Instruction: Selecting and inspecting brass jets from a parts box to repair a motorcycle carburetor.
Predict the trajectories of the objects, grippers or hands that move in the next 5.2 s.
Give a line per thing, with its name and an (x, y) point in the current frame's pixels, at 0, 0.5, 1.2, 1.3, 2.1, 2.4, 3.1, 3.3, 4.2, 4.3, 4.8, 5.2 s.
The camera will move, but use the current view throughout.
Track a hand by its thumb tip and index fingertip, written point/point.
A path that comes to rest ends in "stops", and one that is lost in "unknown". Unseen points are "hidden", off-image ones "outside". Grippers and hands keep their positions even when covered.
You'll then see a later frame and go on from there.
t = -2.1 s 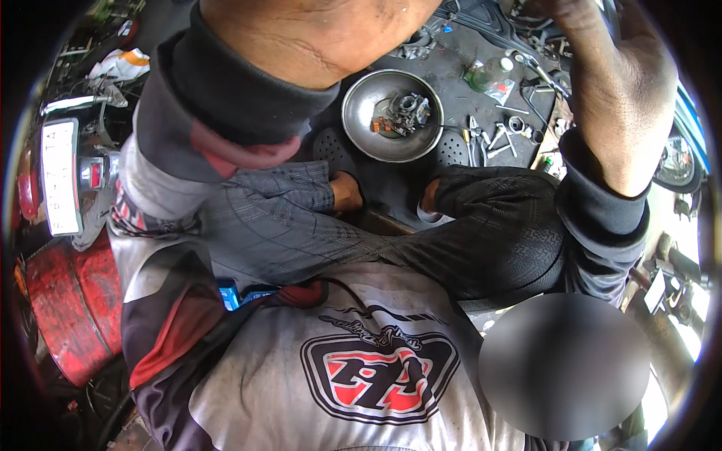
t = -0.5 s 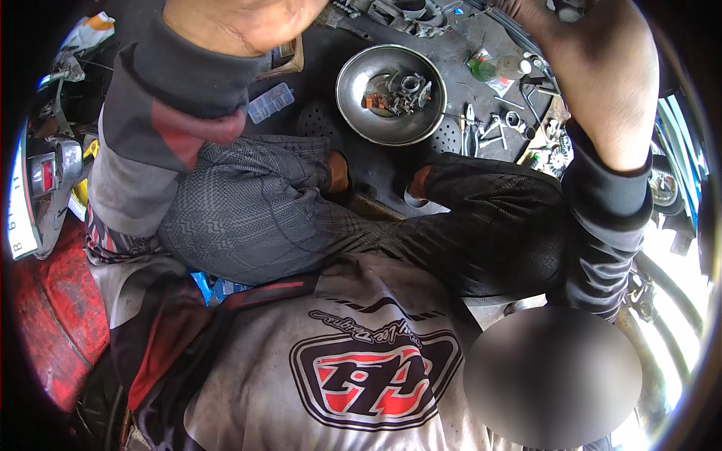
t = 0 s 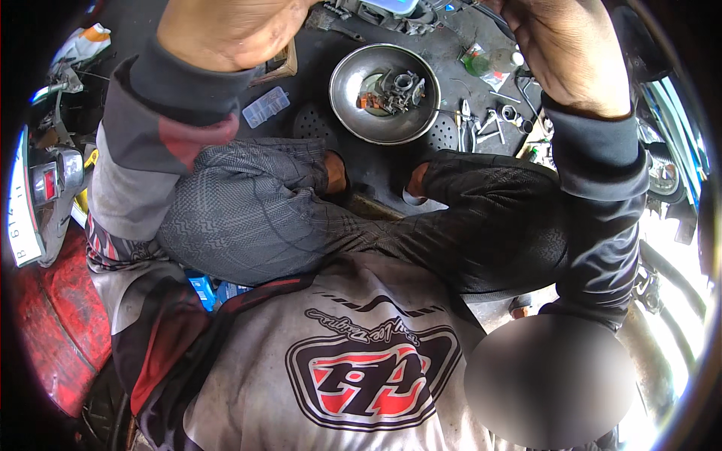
blue plastic parts case with label: (389, 5) (391, 14) outside outside outside outside (251, 24) (290, 83) (320, 74) stops
right hand: outside outside (499, 45)/(501, 28) (503, 47)/(505, 31) (506, 74)/(505, 44) (506, 86)/(500, 54) (493, 89)/(492, 58) (491, 87)/(490, 60) (489, 91)/(489, 67) stops

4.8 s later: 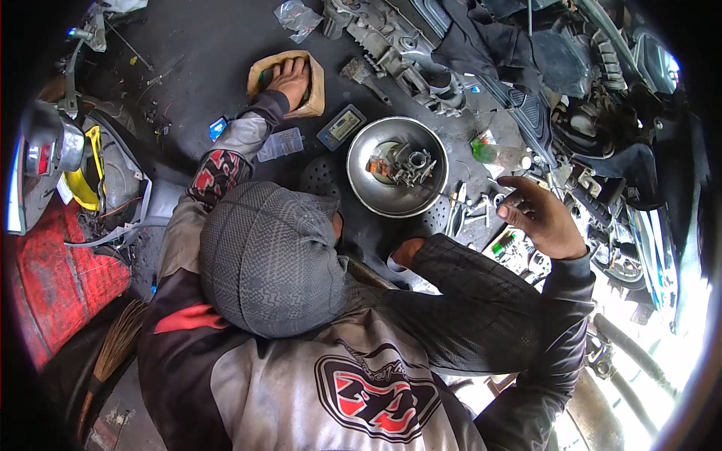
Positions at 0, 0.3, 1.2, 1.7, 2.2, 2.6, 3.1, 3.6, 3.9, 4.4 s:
clear hinged plastic box of brass jets: hidden hidden hidden hidden (325, 79) (520, 141) (600, 195) (581, 219) (571, 254) (567, 268)
left hand: (298, 83)/(305, 65) (305, 90)/(315, 73) (298, 91)/(312, 71) (299, 102)/(311, 71) (312, 103)/(338, 50) (481, 162)/(562, 104) (597, 132)/(625, 162) (552, 154)/(593, 143) (557, 243)/(606, 169) (540, 284)/(610, 194)
right hand: (500, 211)/(504, 184) (499, 212)/(502, 184) (497, 213)/(500, 185) (493, 212)/(497, 183) (494, 209)/(498, 179) (558, 159)/(535, 116) (614, 211)/(621, 183) (631, 259)/(619, 207) (660, 266)/(633, 214) (660, 263)/(648, 217)

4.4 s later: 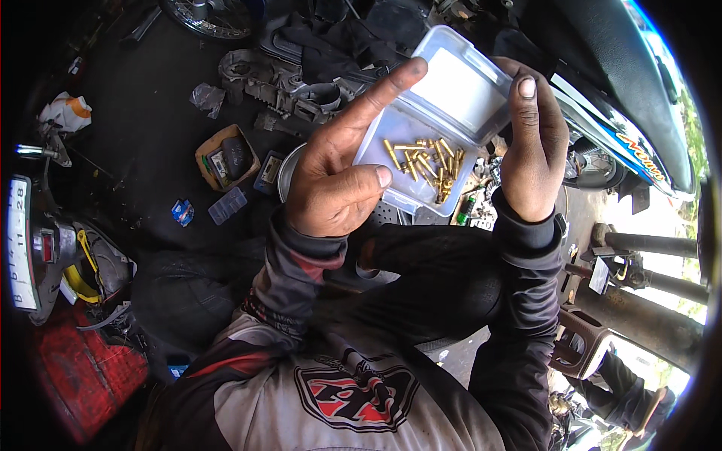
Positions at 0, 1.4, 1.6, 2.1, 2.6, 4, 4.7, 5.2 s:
clear hinged plastic box of brass jets: (415, 158) (397, 164) (396, 165) (392, 162) (399, 163) (387, 164) stops
left hand: (382, 183)/(414, 74) (375, 187)/(397, 70) (377, 184)/(394, 70) (378, 186)/(401, 70) (368, 192)/(402, 71) (348, 212)/(401, 74) (349, 217)/(380, 62) (340, 220)/(404, 75)
right hand: (526, 82)/(496, 65) (425, 172)/(420, 147) (426, 171)/(420, 147) (424, 177)/(415, 154) (450, 171)/(444, 145) (437, 208)/(426, 182) (433, 221)/(410, 188) (431, 221)/(413, 184)

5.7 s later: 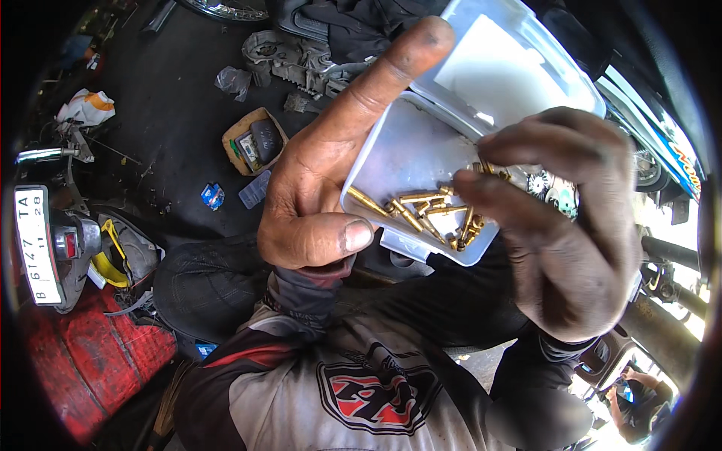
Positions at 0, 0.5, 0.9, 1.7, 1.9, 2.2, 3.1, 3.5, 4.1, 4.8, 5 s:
clear hinged plastic box of brass jets: (422, 178) (410, 135) (398, 135) (408, 139) (422, 149) (427, 156) (421, 156) (415, 150) (417, 142) (423, 140) (431, 147)
left hand: (363, 233)/(394, 16) (337, 239)/(309, 5) (389, 219)/(269, 9) (379, 243)/(265, 13) (414, 231)/(290, 11) (398, 241)/(306, 15) (393, 243)/(281, 29) (396, 250)/(259, 31) (402, 222)/(312, 29) (411, 223)/(291, 24) (422, 224)/(315, 31)
right hand: (492, 215)/(484, 172) (570, 150)/(560, 104) (514, 164)/(503, 114) (531, 151)/(515, 104) (528, 149)/(511, 114) (516, 156)/(497, 126) (509, 164)/(501, 134) (569, 155)/(537, 118) (528, 171)/(484, 123) (535, 169)/(494, 111) (522, 160)/(499, 116)

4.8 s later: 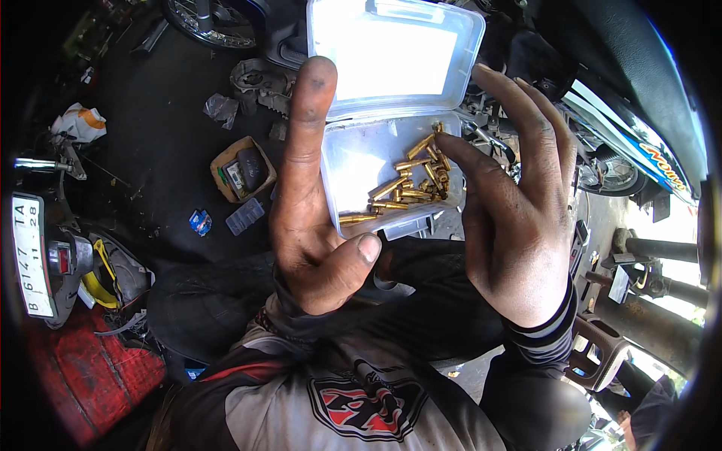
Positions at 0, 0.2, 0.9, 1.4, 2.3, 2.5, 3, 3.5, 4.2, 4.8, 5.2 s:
single brass carburetor jet: hidden hidden (514, 139) (522, 130) (537, 134) (539, 133) (534, 124) (549, 106) (552, 113) stops
left hand: (382, 241)/(280, 69) (393, 242)/(300, 76) (381, 220)/(333, 75) (383, 223)/(331, 79) (384, 234)/(314, 76) (383, 238)/(329, 76) (384, 232)/(310, 79) (387, 247)/(310, 84) (380, 246)/(313, 79) stops
right hand: (496, 187)/(455, 140) (485, 181)/(460, 144) (509, 158)/(501, 132) (554, 142)/(526, 110) (570, 150)/(543, 120) (567, 145)/(546, 115) (563, 140)/(548, 101) (569, 135)/(547, 89) (574, 132)/(543, 94) (575, 135)/(541, 97) (575, 137)/(540, 100)

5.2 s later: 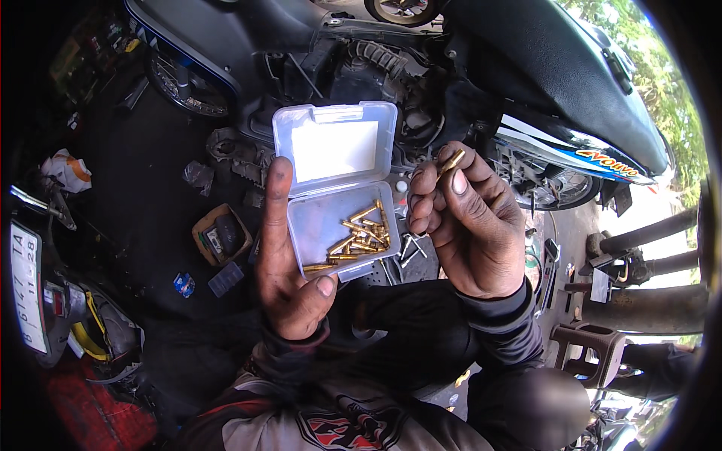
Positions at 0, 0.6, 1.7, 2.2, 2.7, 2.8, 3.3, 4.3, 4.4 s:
clear hinged plastic box of brass jets: (343, 229) (344, 230) (343, 220) (346, 219) (335, 217) (327, 214) (309, 185) (190, 273) (189, 272)
single brass carburetor jet: (451, 162) (453, 163) (446, 155) (462, 155) (419, 168) (380, 193) hidden (362, 161) (362, 161)
left hand: (334, 283)/(281, 161) (334, 281)/(280, 159) (307, 267)/(285, 156) (311, 257)/(297, 150) (281, 210)/(297, 155) (276, 198)/(286, 160) (304, 193)/(267, 150) (189, 275)/(190, 279) (189, 276)/(190, 281)
right hand: (470, 174)/(439, 153) (467, 173)/(445, 165) (457, 170)/(428, 138) (469, 165)/(451, 144) (412, 184)/(409, 165) (376, 207)/(372, 187) (343, 186)/(342, 171) (369, 166)/(363, 146) (368, 166)/(364, 143)

